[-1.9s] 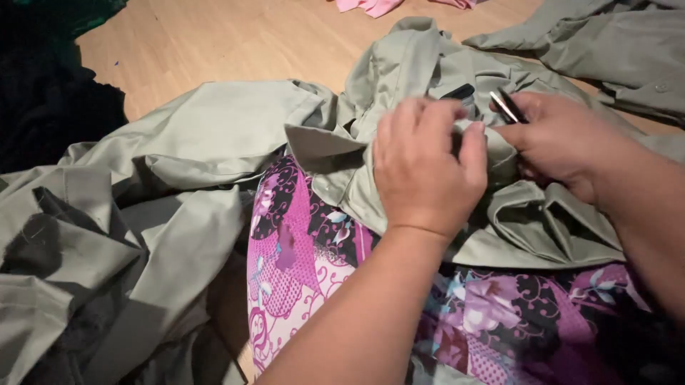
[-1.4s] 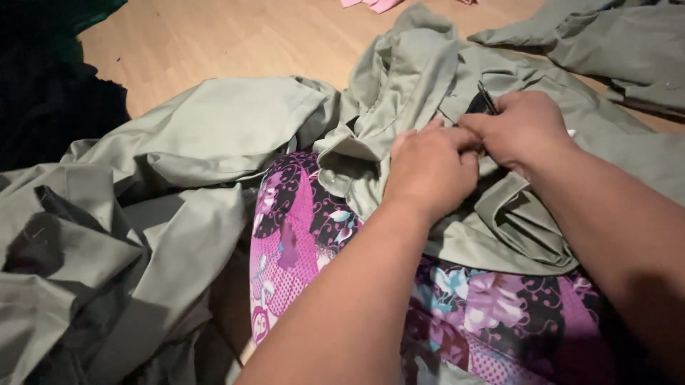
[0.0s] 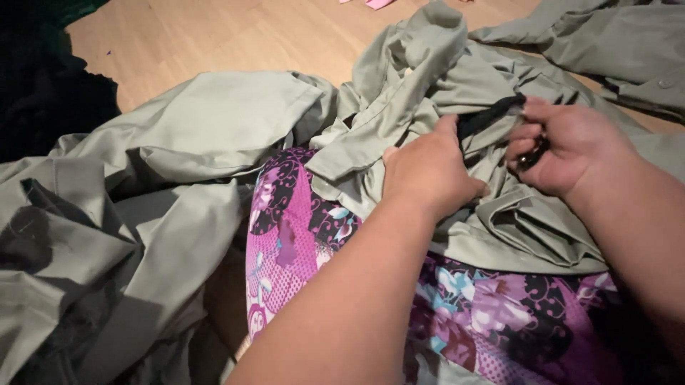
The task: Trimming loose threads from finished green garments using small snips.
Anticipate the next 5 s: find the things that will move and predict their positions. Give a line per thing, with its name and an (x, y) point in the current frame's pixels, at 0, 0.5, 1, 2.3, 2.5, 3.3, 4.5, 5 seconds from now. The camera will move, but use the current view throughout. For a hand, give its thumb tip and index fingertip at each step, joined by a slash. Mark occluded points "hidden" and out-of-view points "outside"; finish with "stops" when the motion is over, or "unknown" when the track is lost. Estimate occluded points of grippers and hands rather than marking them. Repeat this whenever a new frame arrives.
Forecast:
green shirt with embroidered patch: (476, 155) (487, 163) (468, 148) (462, 145) (462, 141) (482, 145) (481, 150) (483, 144)
small black thread snips: (532, 148) (574, 101) (568, 79) (555, 80) (569, 73) (585, 59) (586, 59) (614, 55)
left hand: (487, 192)/(454, 127) (494, 132)/(451, 95) (396, 95)/(402, 105) (320, 91)/(339, 115) (303, 100)/(327, 112) (463, 120)/(452, 132) (448, 144)/(422, 94) (448, 100)/(429, 89)
right hand: (520, 116)/(533, 103) (531, 94)/(544, 76) (508, 113)/(517, 95) (510, 110)/(515, 103) (521, 98)/(527, 93) (529, 82)/(542, 57) (530, 78)/(541, 83) (548, 68)/(566, 70)

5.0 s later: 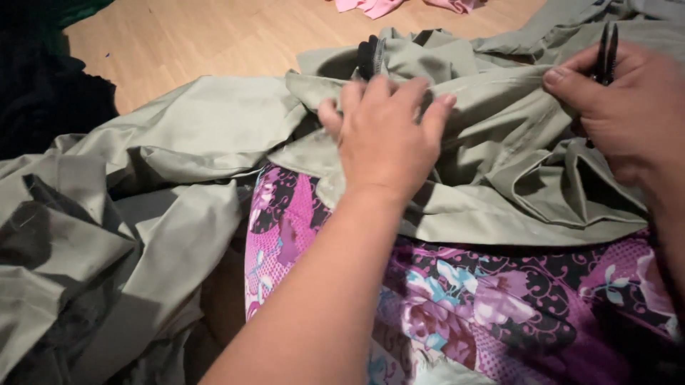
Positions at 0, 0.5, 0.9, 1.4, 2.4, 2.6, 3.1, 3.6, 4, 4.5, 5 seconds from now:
green shirt with embroidered patch: (482, 144) (487, 148) (487, 148) (465, 153) (460, 161) (471, 170) (471, 159) (477, 154) (429, 137) (433, 140) (427, 139)
small black thread snips: (605, 59) (573, 84) (574, 81) (501, 99) (497, 117) (486, 125) (507, 110) (543, 81) (476, 109) (522, 94) (521, 80)
left hand: (448, 99)/(429, 89) (463, 114)/(460, 132) (441, 83)/(422, 123) (447, 123)/(446, 137) (432, 114)/(414, 151) (435, 153)/(435, 112) (440, 124)/(387, 82) (440, 144)/(430, 135) (397, 72)/(358, 111) (380, 95)/(385, 127) (361, 91)/(398, 119)
right hand: (542, 72)/(559, 74) (521, 107)/(532, 109) (522, 105)/(538, 112) (461, 100)/(461, 85) (455, 128)/(463, 114) (454, 151)/(468, 160) (474, 121)/(470, 123) (496, 72)/(496, 89) (437, 144)/(425, 137) (467, 107)/(464, 113) (484, 67)/(477, 97)

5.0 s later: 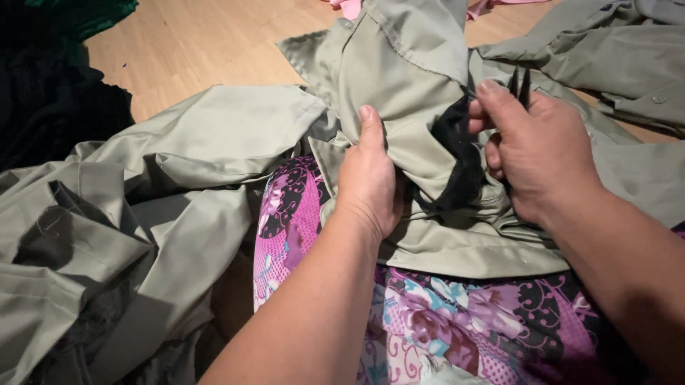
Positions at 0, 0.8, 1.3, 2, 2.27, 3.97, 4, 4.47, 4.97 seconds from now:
green shirt with embroidered patch: (428, 150) (457, 141) (485, 155) (510, 154) (520, 165) (568, 175) (563, 176) (530, 175) (512, 159)
small black thread snips: (519, 94) (520, 87) (555, 70) (674, 51) hidden (631, 42) (627, 44) (640, 36) hidden
left hand: (364, 104)/(401, 129) (474, 199)/(466, 187) (453, 99)/(399, 105) (443, 48)/(434, 115) (509, 122)/(507, 137) (580, 59)/(555, 63) (575, 61)/(557, 66) (475, 82)/(481, 135) (396, 111)/(404, 108)
right hand: (483, 81)/(477, 110) (457, 98)/(480, 89) (500, 81)/(503, 72) (594, 50)/(575, 46) (612, 71)/(616, 90) (638, 81)/(630, 74) (638, 81)/(630, 74) (573, 44)/(551, 63) (625, 51)/(645, 37)

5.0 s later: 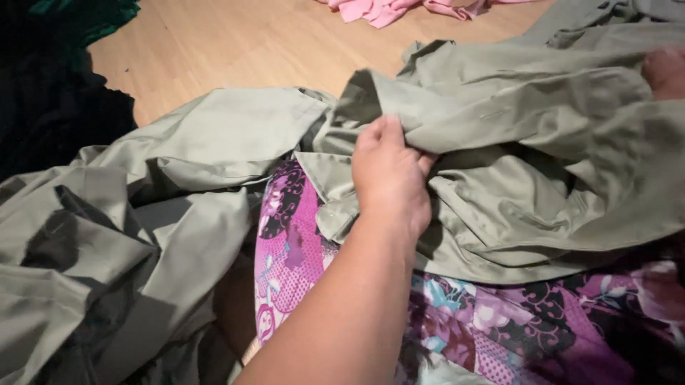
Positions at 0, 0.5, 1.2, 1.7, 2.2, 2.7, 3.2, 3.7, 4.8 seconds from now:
green shirt with embroidered patch: (514, 160) (503, 158) (502, 175) (507, 195) (493, 166) (497, 163) (495, 165) (500, 180) (496, 192)
small black thread snips: hidden hidden (553, 113) (522, 146) (522, 137) (582, 91) (538, 112) (530, 117) (479, 121)
left hand: (396, 115)/(404, 111) (425, 112)/(403, 126) (424, 153)/(413, 138) (467, 189)/(444, 118) (497, 214)/(487, 206) (501, 199)/(494, 209) (557, 230)/(544, 224) (423, 171)/(414, 171) (481, 178)/(474, 185)
right hand: (627, 50)/(647, 36) (475, 198)/(475, 186) (516, 144)/(541, 157) (494, 181)/(507, 166) (490, 157)/(510, 163) (545, 99)/(539, 126) (513, 114)/(517, 119) (511, 131)/(522, 145) (464, 137)/(488, 135)

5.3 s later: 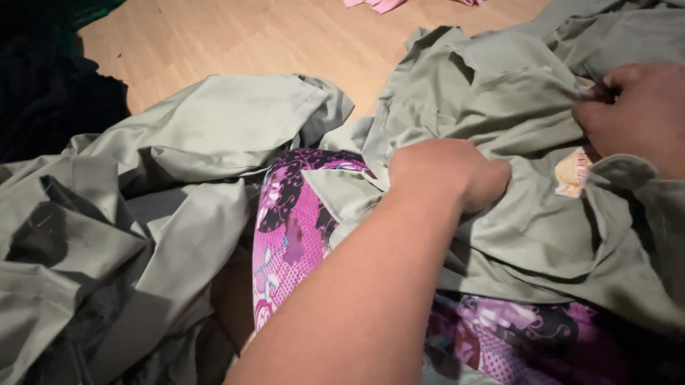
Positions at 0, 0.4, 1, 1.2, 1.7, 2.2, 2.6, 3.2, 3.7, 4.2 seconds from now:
green shirt with embroidered patch: (519, 176) (529, 166) (508, 178) (503, 176) (504, 176) (502, 179) (503, 170) (504, 171) (499, 190) (504, 180)
small black thread snips: (601, 88) (584, 95) (496, 132) (495, 131) (496, 132) (498, 131) (529, 109) (564, 76) (492, 97) (549, 79)
left hand: (498, 162)/(468, 180) (473, 133)/(447, 149) (465, 143)/(443, 150) (456, 140)/(433, 142) (425, 140)/(419, 147) (417, 141)/(407, 143) (436, 99)/(426, 110) (452, 114)/(443, 136) (458, 132)/(464, 108) (455, 119)/(452, 106)
right hand: (583, 110)/(595, 118) (579, 116)/(569, 92) (496, 141)/(489, 124) (498, 141)/(491, 126) (499, 141)/(493, 132) (501, 143)/(492, 131) (504, 108)/(503, 112) (520, 82)/(523, 93) (469, 105)/(469, 106) (511, 113)/(512, 124)

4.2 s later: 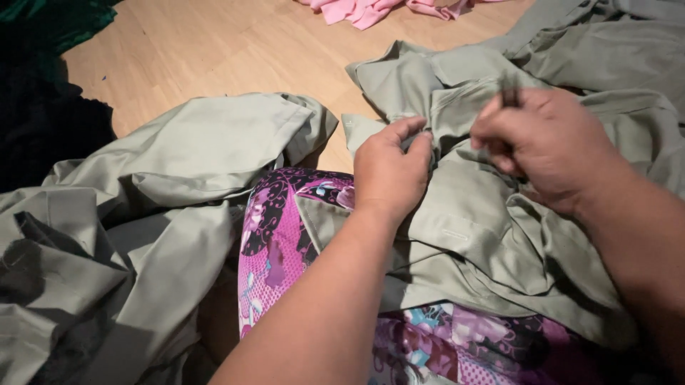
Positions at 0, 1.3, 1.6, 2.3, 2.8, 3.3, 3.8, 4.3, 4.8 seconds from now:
green shirt with embroidered patch: (476, 192) (484, 216) (482, 219) (494, 206) (492, 201) (502, 196) (507, 192) (503, 195) (507, 183)
small black thread snips: (510, 96) (465, 172) (460, 174) (476, 119) (445, 131) (574, 91) (643, 43) (548, 76) (588, 113)
left hand: (426, 135)/(424, 122) (447, 152)/(433, 176) (445, 158)/(435, 186) (470, 183)/(456, 169) (489, 212)/(479, 212) (486, 197)/(475, 192) (487, 200)/(478, 195) (501, 214)/(488, 168) (497, 194)/(470, 160)
right hand: (477, 129)/(479, 140) (449, 184)/(431, 153) (445, 187)/(430, 158) (475, 124)/(470, 149) (428, 152)/(435, 124) (526, 115)/(541, 106) (588, 62)/(600, 67) (510, 92)/(523, 92) (561, 105)/(577, 104)

